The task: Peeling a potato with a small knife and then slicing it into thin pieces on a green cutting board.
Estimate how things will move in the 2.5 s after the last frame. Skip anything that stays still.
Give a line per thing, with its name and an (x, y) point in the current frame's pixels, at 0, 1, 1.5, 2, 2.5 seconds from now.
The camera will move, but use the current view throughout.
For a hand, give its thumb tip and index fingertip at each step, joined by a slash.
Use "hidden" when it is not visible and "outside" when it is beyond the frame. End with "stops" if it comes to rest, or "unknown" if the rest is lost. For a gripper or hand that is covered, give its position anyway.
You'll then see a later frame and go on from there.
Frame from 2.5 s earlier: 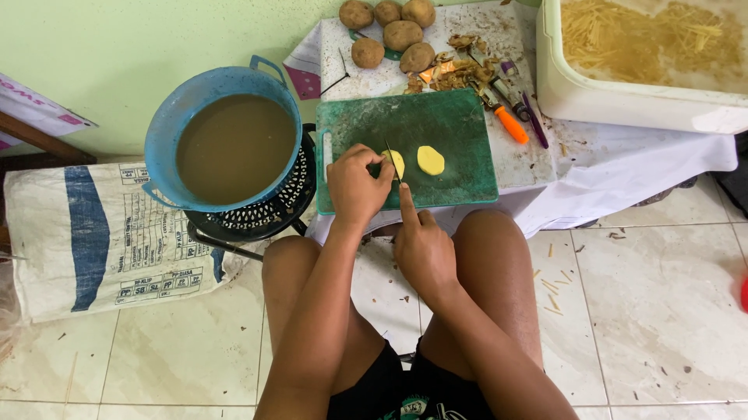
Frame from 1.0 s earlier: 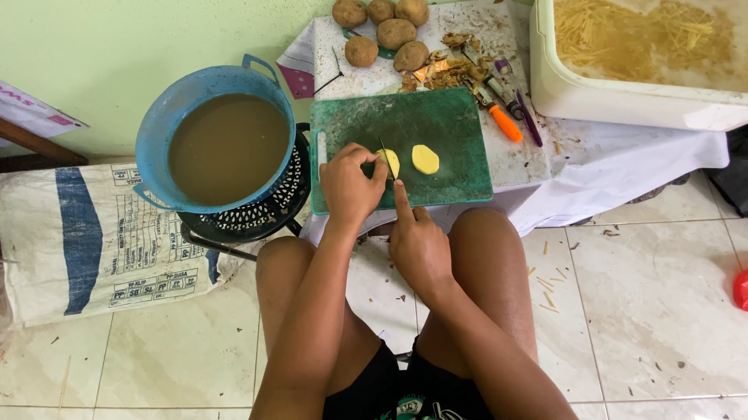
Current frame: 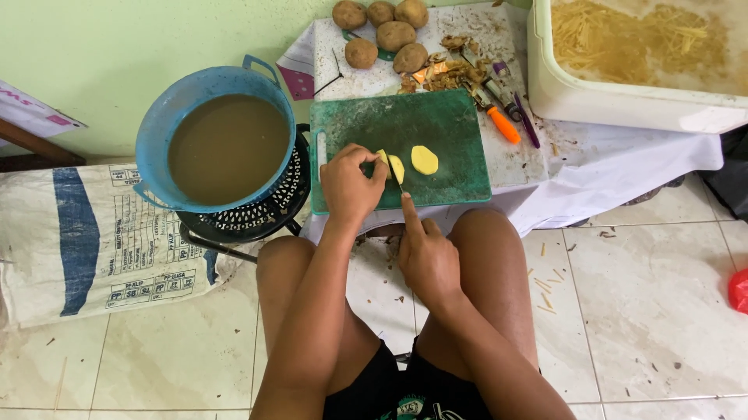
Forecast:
black-handled kitchen knife: (401, 188) (411, 189) (460, 166) (455, 168) (397, 193)
oval potato slice: (424, 160) (424, 160) (425, 161) (422, 150) (343, 149)
left hand: (378, 162)/(379, 161) (394, 177)/(413, 148) (417, 181)/(426, 153) (418, 154)/(419, 144) (335, 142)/(337, 142)
right hand: (413, 234)/(406, 197) (423, 228)/(415, 192) (461, 207)/(473, 171) (458, 206)/(470, 171) (413, 228)/(405, 194)

